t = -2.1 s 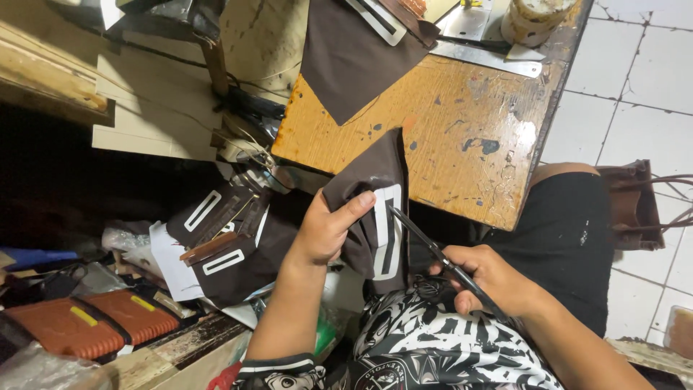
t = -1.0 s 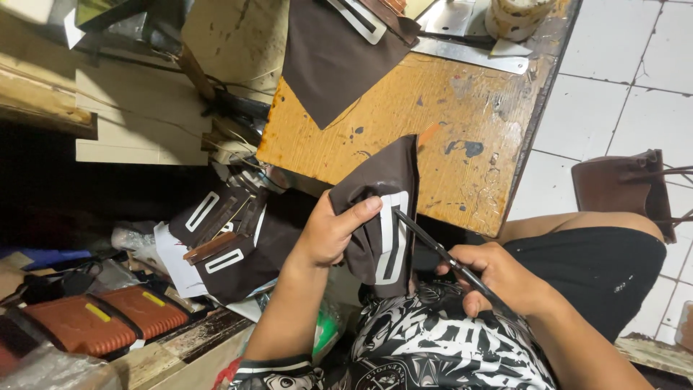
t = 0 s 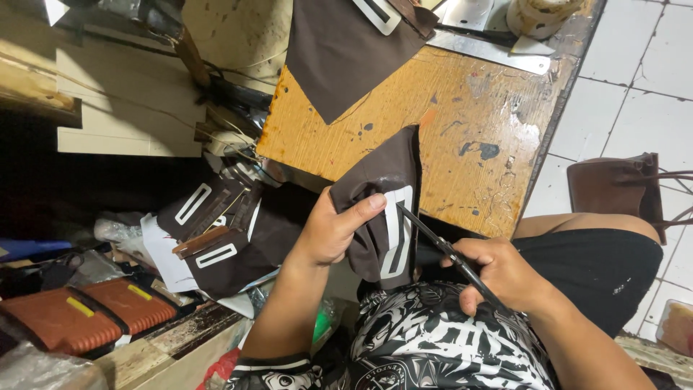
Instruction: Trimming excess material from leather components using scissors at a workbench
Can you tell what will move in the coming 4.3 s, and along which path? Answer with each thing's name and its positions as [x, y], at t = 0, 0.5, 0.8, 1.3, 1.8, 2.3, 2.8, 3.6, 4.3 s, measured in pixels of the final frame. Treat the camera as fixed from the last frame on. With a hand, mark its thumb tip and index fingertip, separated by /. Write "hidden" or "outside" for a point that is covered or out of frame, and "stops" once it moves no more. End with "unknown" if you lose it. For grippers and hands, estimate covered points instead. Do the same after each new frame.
brown panel with white slot frame: [386, 208] [369, 159] [410, 166] [417, 167] [422, 177] [426, 181] [424, 184] [425, 181] [409, 143]
black-handled scissors: [457, 258] [487, 250] [475, 240] [458, 249] [448, 244] [450, 242] [450, 243] [449, 238] [462, 172]
left hand: [382, 193]/[384, 178] [322, 160]/[311, 131] [345, 177]/[347, 152] [351, 163]/[362, 156] [366, 174]/[370, 151] [373, 177]/[369, 145] [377, 176]/[374, 148] [375, 168]/[374, 142] outside
right hand: [456, 310]/[447, 266] [502, 302]/[456, 261] [484, 280]/[451, 253] [464, 287]/[444, 262] [456, 281]/[435, 259] [459, 286]/[436, 258] [459, 289]/[438, 255] [437, 284]/[445, 253] [469, 193]/[489, 163]

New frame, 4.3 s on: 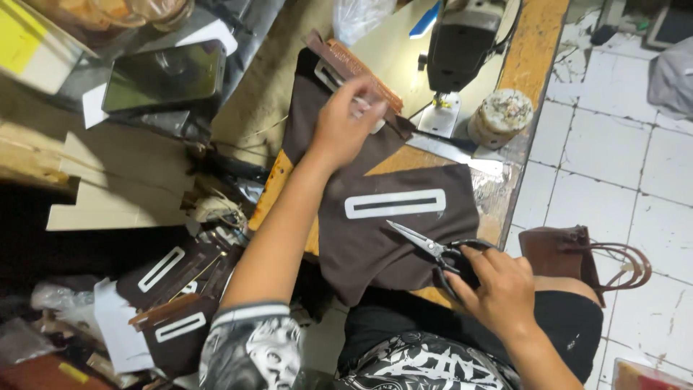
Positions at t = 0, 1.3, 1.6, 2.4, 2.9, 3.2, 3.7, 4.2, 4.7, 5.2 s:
brown panel with white slot frame: [394, 225] [394, 225] [394, 225] [394, 225] [394, 225] [394, 225] [394, 225] [394, 225] [394, 225] [423, 236]
black-handled scissors: [442, 253] [449, 254] [449, 254] [449, 254] [449, 254] [449, 254] [449, 254] [449, 254] [492, 272] [508, 271]
small blue LED sewing lamp: [426, 21] outside outside outside outside outside outside outside hidden hidden
left hand: [379, 107]/[370, 83] outside outside outside outside outside outside outside [351, 187]/[354, 170] [384, 203]/[382, 191]
right hand: [449, 273]/[463, 247] [451, 274]/[468, 249] [451, 273]/[468, 249] [451, 274]/[469, 250] [451, 273]/[469, 250] [451, 273]/[469, 250] [451, 273]/[470, 250] [452, 273]/[470, 248] [487, 281]/[497, 259] [502, 297]/[516, 276]

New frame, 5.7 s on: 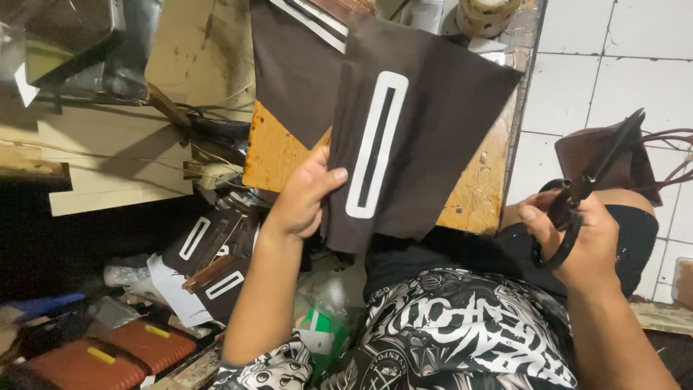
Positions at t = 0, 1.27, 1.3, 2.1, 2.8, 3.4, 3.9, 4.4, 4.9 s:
brown panel with white slot frame: [406, 130] [366, 201] [365, 202] [371, 198] [374, 201] [364, 204] [358, 208] [362, 208] [367, 211]
black-handled scissors: [579, 193] [438, 264] [438, 264] [442, 265] [441, 261] [432, 257] stops
left hand: [346, 175]/[347, 154] [360, 200]/[352, 171] [360, 201]/[352, 171] [375, 203]/[370, 177] [380, 203]/[377, 177] [356, 193]/[341, 162] [364, 195]/[353, 168] [368, 199]/[359, 172] [370, 200]/[365, 175]
right hand: [527, 208]/[543, 203] [448, 327]/[439, 280] [451, 325]/[439, 279] [453, 316]/[438, 277] [443, 308]/[442, 276] [435, 317]/[440, 279] [443, 316]/[438, 277] [440, 313]/[434, 276] [442, 312]/[431, 275]

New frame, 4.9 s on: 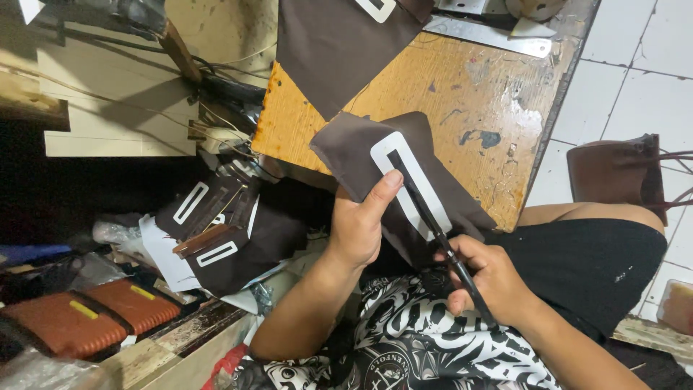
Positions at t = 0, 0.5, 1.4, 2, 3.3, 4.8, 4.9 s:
brown panel with white slot frame: [401, 182] [394, 178] [400, 186] [403, 185] [412, 184] [403, 208] [404, 210]
black-handled scissors: [447, 249] [452, 256] [449, 248] [449, 248] [454, 249] [465, 264] [463, 261]
left hand: [395, 176]/[390, 149] [368, 175]/[363, 141] [385, 170]/[381, 145] [388, 172]/[384, 147] [404, 184]/[405, 166] [392, 193]/[402, 178] [394, 194]/[404, 182]
right hand: [452, 300]/[441, 263] [458, 305]/[443, 265] [454, 304]/[445, 263] [448, 301]/[447, 261] [454, 300]/[447, 258] [480, 317]/[459, 275] [480, 317]/[457, 275]

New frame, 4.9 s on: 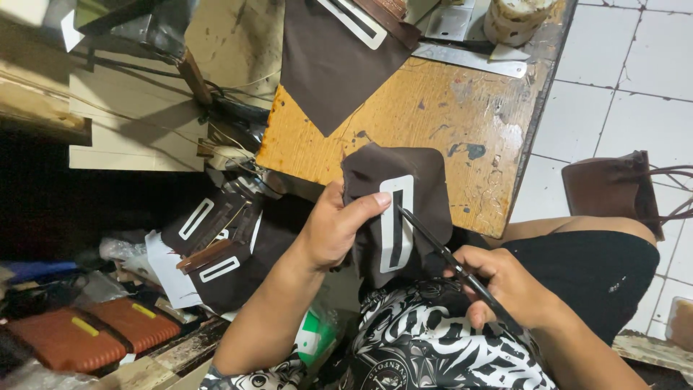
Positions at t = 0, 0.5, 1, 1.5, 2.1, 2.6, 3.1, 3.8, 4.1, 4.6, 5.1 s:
brown panel with white slot frame: [396, 213] [403, 218] [405, 221] [407, 217] [372, 180] [390, 186] [392, 185] [395, 186] [395, 187] [392, 188] [334, 185]
black-handled scissors: [455, 264] [458, 262] [459, 263] [457, 261] [438, 257] [431, 249] [427, 247] [427, 246] [427, 247] [423, 250] [474, 157]
left hand: [387, 198]/[396, 187] [395, 204]/[402, 202] [398, 206]/[403, 207] [398, 205]/[407, 198] [351, 182]/[343, 160] [369, 192]/[356, 165] [374, 193]/[362, 166] [378, 196]/[370, 166] [377, 197]/[369, 166] [366, 194]/[354, 168] [266, 142]/[283, 115]
right hand: [472, 316]/[451, 279] [468, 315]/[451, 277] [474, 316]/[453, 273] [450, 312]/[458, 274] [466, 317]/[430, 277] [448, 303]/[422, 270] [439, 303]/[420, 265] [438, 302]/[421, 262] [437, 298]/[420, 264] [424, 299]/[420, 264] [469, 189]/[499, 174]

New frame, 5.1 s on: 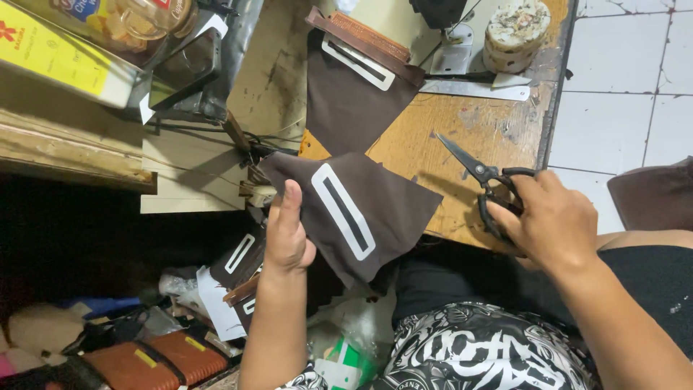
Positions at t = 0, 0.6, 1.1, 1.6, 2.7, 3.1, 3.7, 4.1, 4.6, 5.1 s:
brown panel with white slot frame: [352, 214] [340, 220] [329, 219] [327, 196] [364, 74] [377, 92] stops
left hand: [289, 182]/[304, 157] [256, 175]/[302, 152] [240, 171]/[301, 149] [250, 134]/[304, 130] [307, 5]/[329, 30] [304, 70]/[312, 57] [448, 248]/[454, 232] [395, 266]/[399, 265] [362, 268]/[365, 270] [311, 260]/[314, 257]
right hand: [484, 210]/[514, 193] [480, 198]/[503, 207] [461, 210]/[486, 213] [457, 214]/[477, 207] [459, 207]/[474, 205] [467, 203]/[481, 203] [479, 269]/[454, 247] [422, 286]/[412, 269] [390, 288]/[380, 267] [395, 270]/[389, 258]

